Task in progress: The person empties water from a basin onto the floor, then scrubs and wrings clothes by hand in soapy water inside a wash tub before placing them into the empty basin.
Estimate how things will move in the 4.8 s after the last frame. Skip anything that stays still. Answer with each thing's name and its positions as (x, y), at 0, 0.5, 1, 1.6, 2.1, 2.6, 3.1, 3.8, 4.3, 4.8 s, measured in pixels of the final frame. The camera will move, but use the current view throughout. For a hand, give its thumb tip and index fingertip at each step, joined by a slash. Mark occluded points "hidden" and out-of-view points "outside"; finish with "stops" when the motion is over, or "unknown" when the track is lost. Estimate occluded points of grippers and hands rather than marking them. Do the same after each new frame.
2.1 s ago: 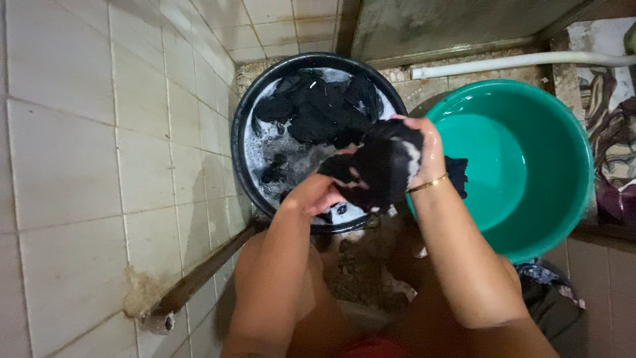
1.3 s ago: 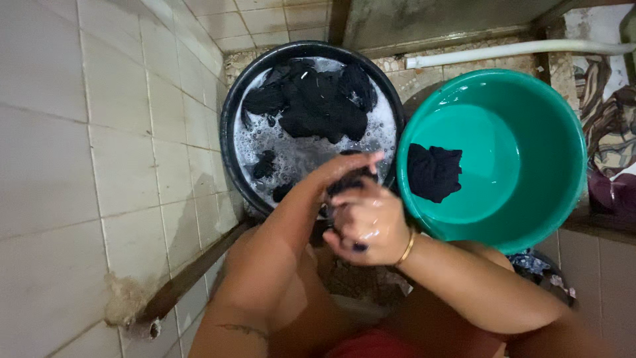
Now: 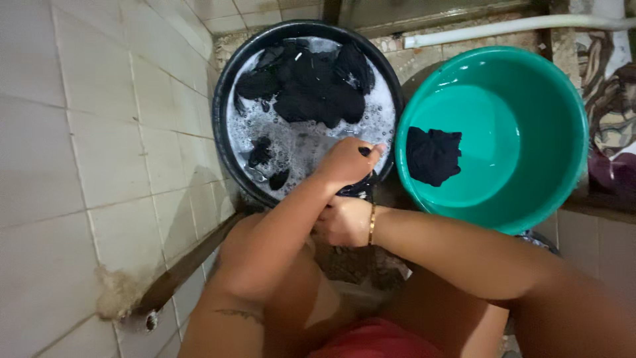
black garment with white stripe: (357, 188) (362, 179) (488, 145) (455, 117) stops
black garment with white trim: hidden hidden hidden (331, 162) (321, 177) (315, 174) (313, 154) (298, 170) (294, 155) (318, 161)
left hand: (383, 147)/(372, 163) (375, 135)/(370, 152) (390, 132)/(379, 126) (312, 152)/(310, 132) (310, 210)/(309, 200) (300, 195)/(291, 169) (272, 184)/(267, 182) (288, 190)/(292, 192) (306, 196)/(307, 196) (286, 191)/(271, 199)
right hand: (334, 235)/(321, 228) (347, 242)/(343, 231) (549, 145)/(530, 138) (426, 142)/(429, 137) (337, 198)/(334, 175) (329, 175)/(332, 166) (369, 140)/(370, 124) (319, 177)/(320, 172) (314, 171)/(316, 173) (379, 150)/(376, 145)

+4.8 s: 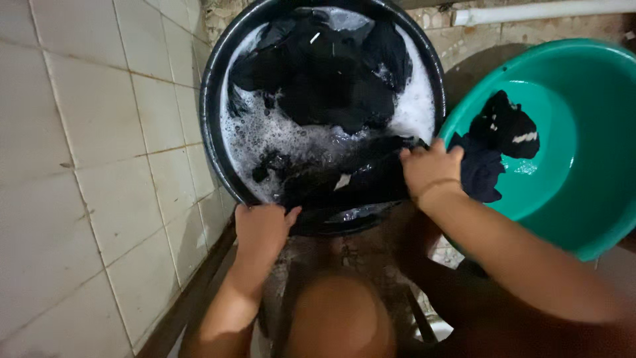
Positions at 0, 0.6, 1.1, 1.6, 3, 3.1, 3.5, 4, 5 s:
black garment with white trim: (343, 182) (338, 182) (349, 163) (431, 270) (390, 178) (387, 187) (390, 179) (374, 219) (449, 242)
left hand: (302, 212)/(284, 221) (297, 194)/(302, 177) (285, 177)/(300, 151) (357, 238)/(333, 142) (372, 200)/(360, 170) (370, 200)/(367, 174) (349, 185)/(359, 154) (359, 150)/(375, 158) (409, 197)/(372, 191)
right hand: (415, 168)/(410, 159) (384, 184)/(374, 162) (402, 192)/(413, 183) (421, 238)/(439, 220) (426, 127)/(416, 119) (426, 130)/(420, 116) (432, 132)/(413, 130) (388, 236)/(418, 237) (339, 258)/(326, 246)

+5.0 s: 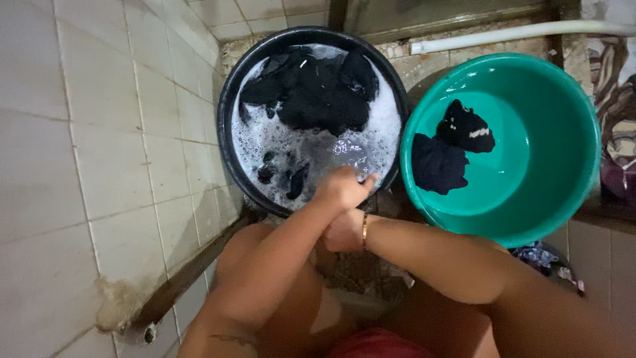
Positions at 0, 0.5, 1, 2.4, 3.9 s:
black garment with white trim: (389, 173) (421, 176) (439, 153) (443, 111) (443, 111)
left hand: (378, 172)/(351, 176) (349, 114)/(379, 128) (373, 134)/(359, 107) (277, 174)/(269, 164) (306, 187)/(301, 169)
right hand: (327, 240)/(316, 231) (440, 176)/(446, 186) (473, 149)/(467, 157) (358, 167)/(369, 150) (348, 185)/(352, 175)

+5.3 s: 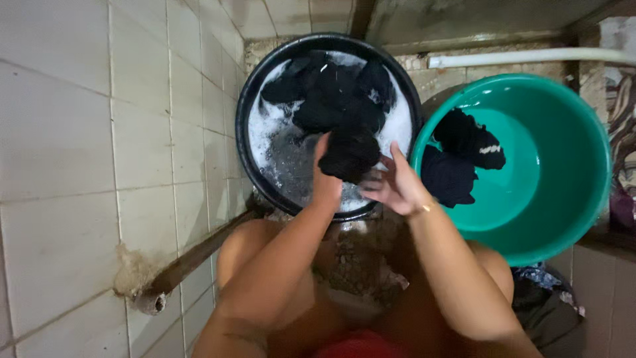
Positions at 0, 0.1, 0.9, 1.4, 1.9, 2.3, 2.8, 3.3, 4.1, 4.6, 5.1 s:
small black garment: (350, 153) (358, 164) (332, 157) (335, 158) (349, 167) (380, 151) (362, 179) (346, 200) (358, 190) (453, 173) (477, 153)
left hand: (338, 148)/(334, 133) (344, 154)/(342, 138) (293, 145)/(315, 134) (317, 146)/(330, 139) (327, 158)/(335, 156) (352, 165)/(344, 162) (353, 154)/(368, 158) (374, 171)/(380, 182) (382, 175)/(365, 188) (390, 139)/(402, 137) (384, 158)/(376, 133)
right hand: (389, 153)/(376, 156) (379, 145)/(360, 151) (362, 139)/(346, 143) (357, 122)/(339, 131) (363, 133)/(364, 137) (405, 115)/(395, 119) (376, 151)/(379, 156) (338, 221)/(349, 224) (341, 245)/(341, 238) (521, 158)/(493, 151) (413, 170)/(407, 170)

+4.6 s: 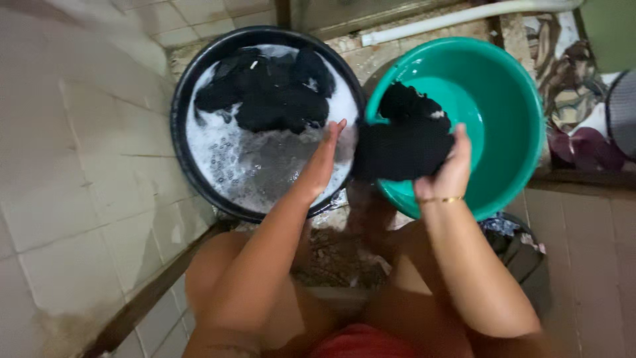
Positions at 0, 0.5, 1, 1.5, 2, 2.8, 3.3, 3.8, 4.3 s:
small black garment: (402, 149) (427, 125) stops
large black garment: (315, 73) (315, 73) (315, 73) (313, 73) (328, 124) (275, 157) (276, 171) (288, 188) (277, 160)
left hand: (327, 129)/(344, 123) (327, 149)/(316, 124) (272, 184)/(260, 151) (289, 177)/(286, 167) (302, 183)/(287, 150) (240, 192)/(247, 165) (275, 210)/(281, 194) (278, 193)/(280, 187) (216, 182)/(217, 170)
right hand: (455, 125)/(429, 122) (367, 153)/(362, 154) (326, 144)/(332, 129) (317, 93)/(337, 78) (319, 158)/(325, 149) (293, 166)/(289, 153) (289, 172)/(277, 155) (308, 173)/(305, 166) (321, 148)/(320, 144)

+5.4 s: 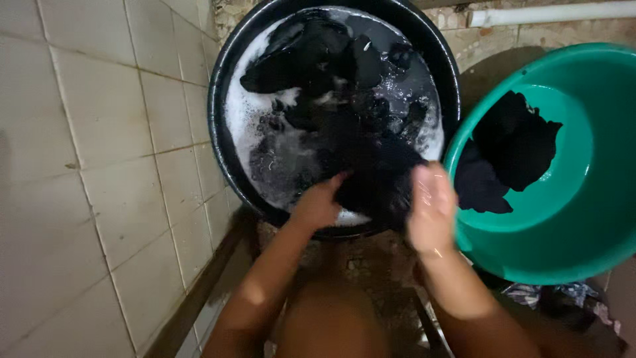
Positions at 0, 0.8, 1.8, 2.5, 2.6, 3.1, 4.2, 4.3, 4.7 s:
large black garment: (378, 184) (348, 169) (414, 220) (355, 197) (352, 194) (355, 194) (379, 205) (381, 203) (403, 218)
left hand: (338, 209)/(345, 173) (321, 209)/(322, 168) (356, 183)/(347, 160) (334, 183)/(354, 170) (309, 174)/(334, 159) (305, 165)/(332, 150) (349, 177)/(358, 173) (347, 180)/(357, 173) (365, 182)/(393, 179)
right hand: (411, 175)/(406, 172) (362, 187)/(367, 182) (529, 256)/(540, 214) (398, 175)/(379, 177) (399, 176)/(380, 179) (420, 176)/(382, 181) (426, 191)/(433, 195) (441, 180)/(443, 182) (445, 186)/(445, 188)

